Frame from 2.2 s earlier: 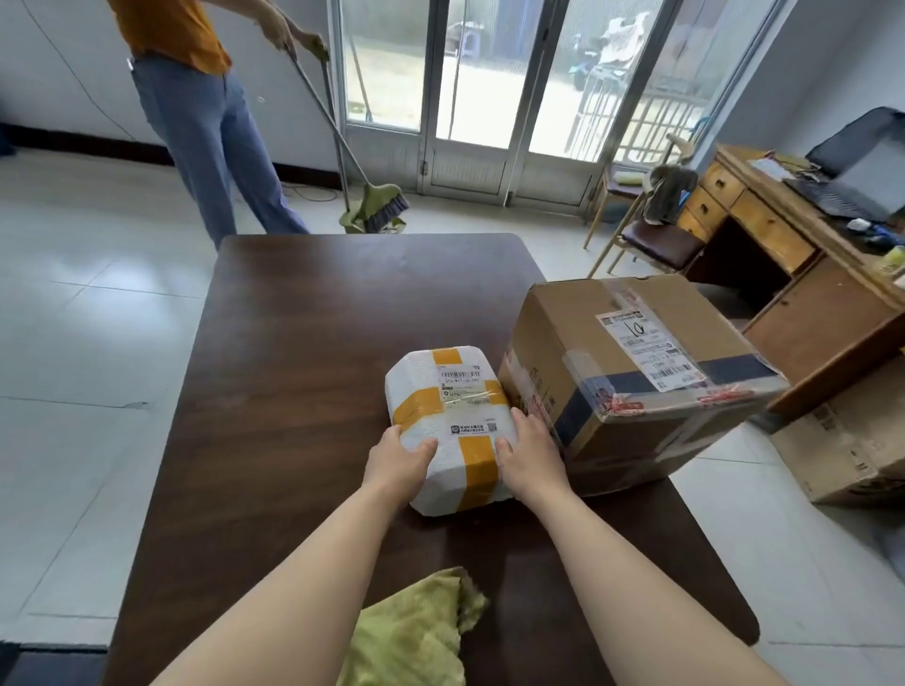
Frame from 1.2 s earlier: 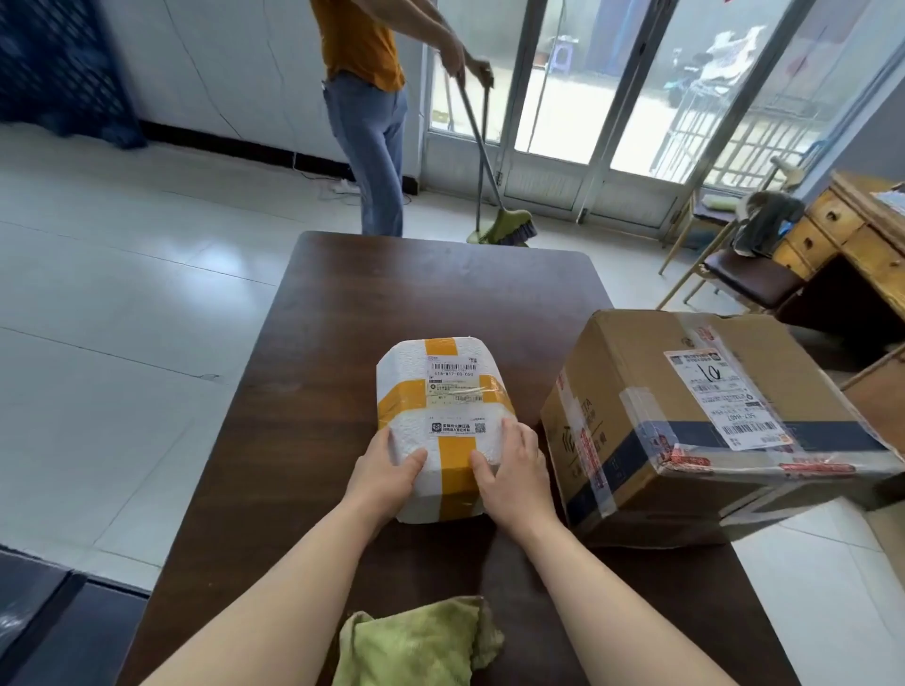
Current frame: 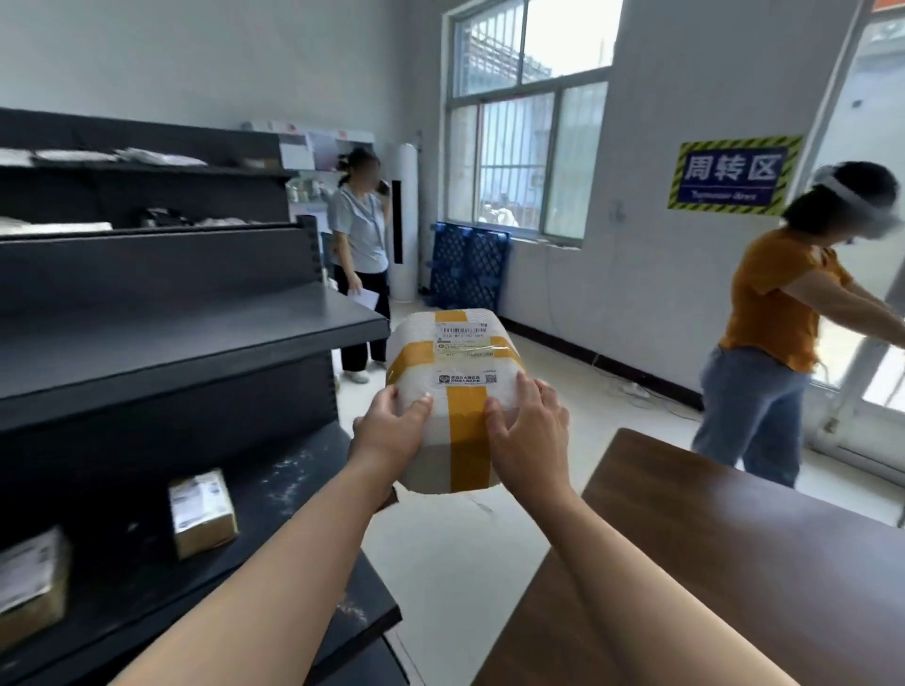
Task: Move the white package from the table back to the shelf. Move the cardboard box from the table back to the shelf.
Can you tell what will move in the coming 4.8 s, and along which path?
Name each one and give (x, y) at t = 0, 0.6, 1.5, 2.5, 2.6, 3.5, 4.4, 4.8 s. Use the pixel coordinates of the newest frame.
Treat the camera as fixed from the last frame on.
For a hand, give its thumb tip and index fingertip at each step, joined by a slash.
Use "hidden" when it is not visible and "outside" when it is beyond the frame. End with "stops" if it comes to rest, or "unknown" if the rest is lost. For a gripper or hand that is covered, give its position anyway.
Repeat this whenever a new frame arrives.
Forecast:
white foam package with yellow tape: (452, 396) outside outside outside outside outside stops
left hand: (424, 388)/(400, 381) (122, 281)/(108, 288) outside outside outside (413, 461)/(426, 456) outside outside
right hand: (492, 395)/(523, 367) (218, 281)/(271, 249) outside outside/(31, 257) outside/(62, 262) (479, 473)/(511, 445) outside outside

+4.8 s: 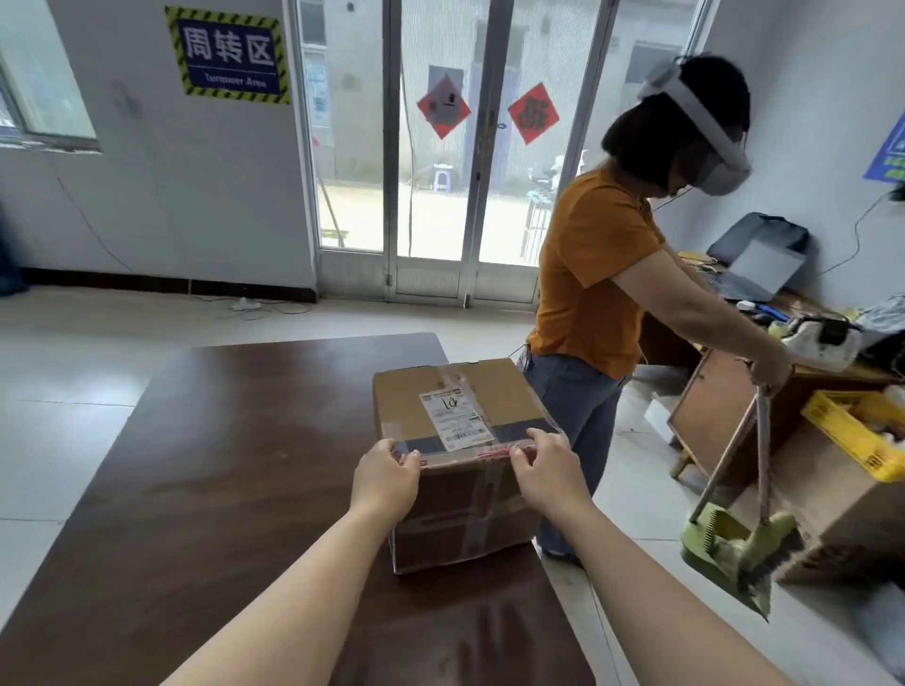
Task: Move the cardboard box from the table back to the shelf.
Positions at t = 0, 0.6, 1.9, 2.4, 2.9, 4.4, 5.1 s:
large cardboard box: (464, 460) (461, 466) (311, 418) (65, 414) outside hidden hidden
left hand: (413, 447)/(393, 439) (448, 476)/(421, 427) (230, 454)/(191, 394) outside unknown
right hand: (515, 445)/(529, 429) (517, 463)/(527, 423) (328, 422)/(337, 364) (15, 411)/(15, 325) outside unknown

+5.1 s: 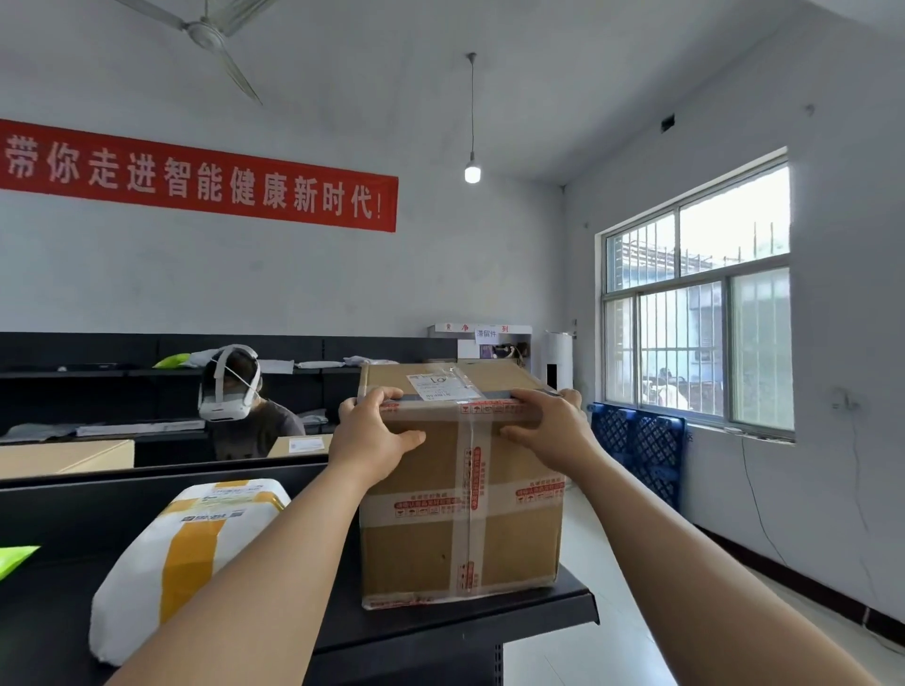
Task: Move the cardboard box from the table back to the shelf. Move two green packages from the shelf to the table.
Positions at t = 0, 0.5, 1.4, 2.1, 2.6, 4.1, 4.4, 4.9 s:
large cardboard box: (458, 481) (458, 493) (440, 492) stops
left hand: (422, 428)/(400, 389) (420, 425)/(398, 390) (402, 477)/(390, 440) outside outside outside outside outside
right hand: (503, 429)/(511, 388) (496, 425)/(495, 387) (476, 477)/(479, 429) outside/(198, 679) outside outside outside outside

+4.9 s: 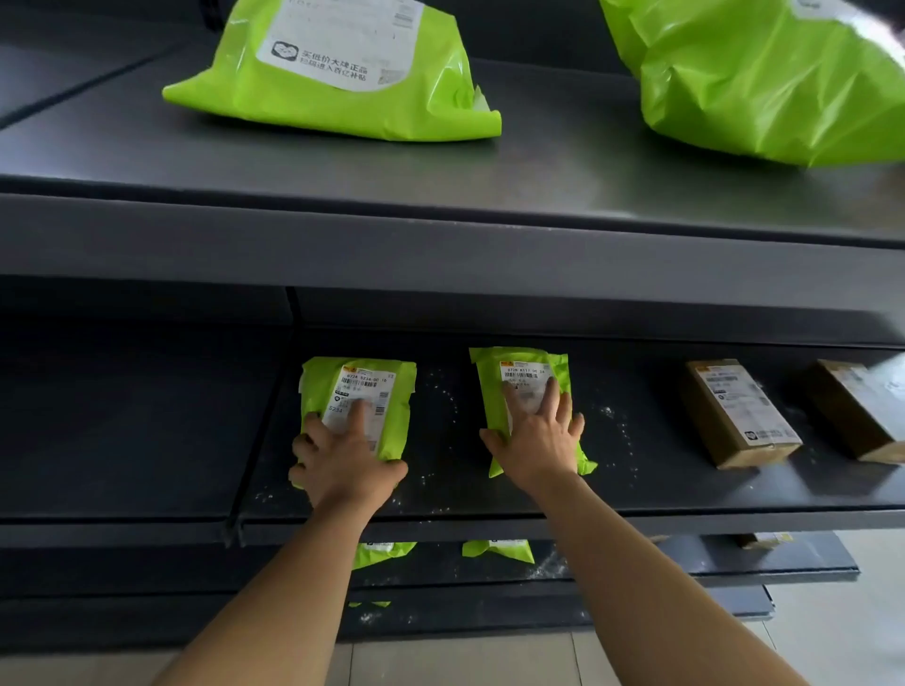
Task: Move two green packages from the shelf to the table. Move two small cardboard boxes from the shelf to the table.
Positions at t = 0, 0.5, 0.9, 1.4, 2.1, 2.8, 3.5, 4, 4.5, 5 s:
green mailer package: (356, 413) (363, 416) (421, 422) (636, 478) outside outside outside outside outside outside
green mailer package: (529, 406) (529, 421) (580, 446) (836, 571) outside outside outside outside outside outside
left hand: (404, 465)/(360, 404) (411, 464)/(369, 407) (471, 482)/(428, 411) (693, 568)/(647, 464) outside outside outside outside outside outside
right hand: (482, 426)/(509, 378) (498, 440)/(513, 393) (548, 475)/(575, 417) (814, 597)/(870, 544) outside outside outside outside outside outside

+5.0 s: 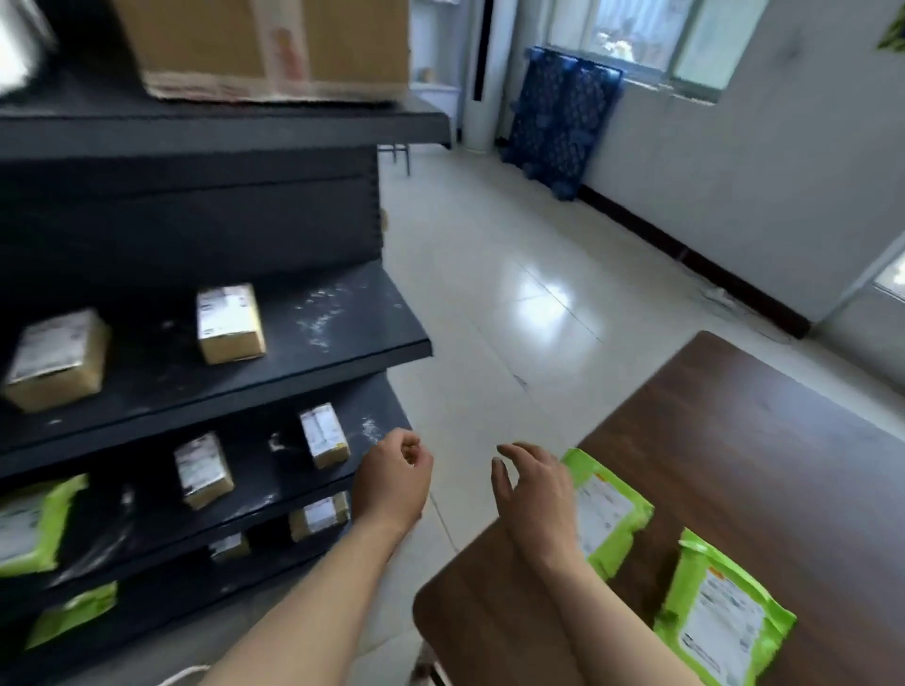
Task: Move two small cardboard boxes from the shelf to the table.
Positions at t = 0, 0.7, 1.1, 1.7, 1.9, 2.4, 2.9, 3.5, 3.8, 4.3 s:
small cardboard box: (57, 359) (57, 359) (50, 355) (79, 360) (74, 363) (76, 364) (185, 365) (456, 459) (636, 580) outside
small cardboard box: (229, 322) (229, 322) (229, 322) (222, 312) (229, 314) (225, 315) (296, 357) (610, 533) outside outside
left hand: (421, 445)/(422, 443) (37, 412)/(43, 409) (30, 379)/outside (95, 365)/(50, 329) (88, 369)/(44, 335) (82, 374)/(38, 335) (176, 401)/(152, 346) (465, 535)/(455, 446) outside/(654, 579) outside
right hand: (496, 459)/(498, 448) (159, 393)/(168, 385) (153, 353)/(164, 342) (177, 326)/(198, 295) (179, 337)/(203, 294) (181, 341)/(193, 297) (245, 389)/(276, 337) (550, 573)/(606, 514) outside outside

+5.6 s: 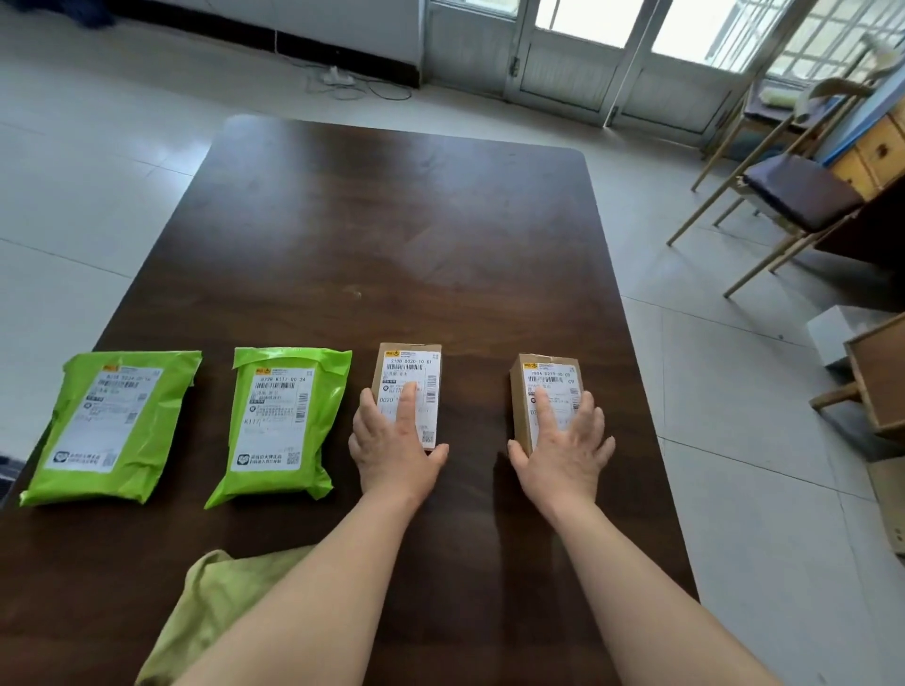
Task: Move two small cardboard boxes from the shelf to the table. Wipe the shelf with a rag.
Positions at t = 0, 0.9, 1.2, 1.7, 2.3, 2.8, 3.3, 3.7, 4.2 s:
small cardboard box: (547, 403) (540, 426) (540, 426) (540, 426) (540, 426) (540, 426) hidden hidden hidden
yellow-green rag: (219, 608) (219, 608) (219, 608) (264, 615) (133, 610) outside hidden hidden hidden
left hand: (445, 439)/(404, 379) (222, 534)/(210, 510) (162, 621)/(149, 593) (186, 623)/(177, 598) (2, 667)/(3, 586) outside unknown
right hand: (510, 435)/(543, 386) (396, 469)/(395, 438) (327, 537)/(329, 495) (305, 571)/(313, 532) (202, 546)/(196, 538) outside unknown

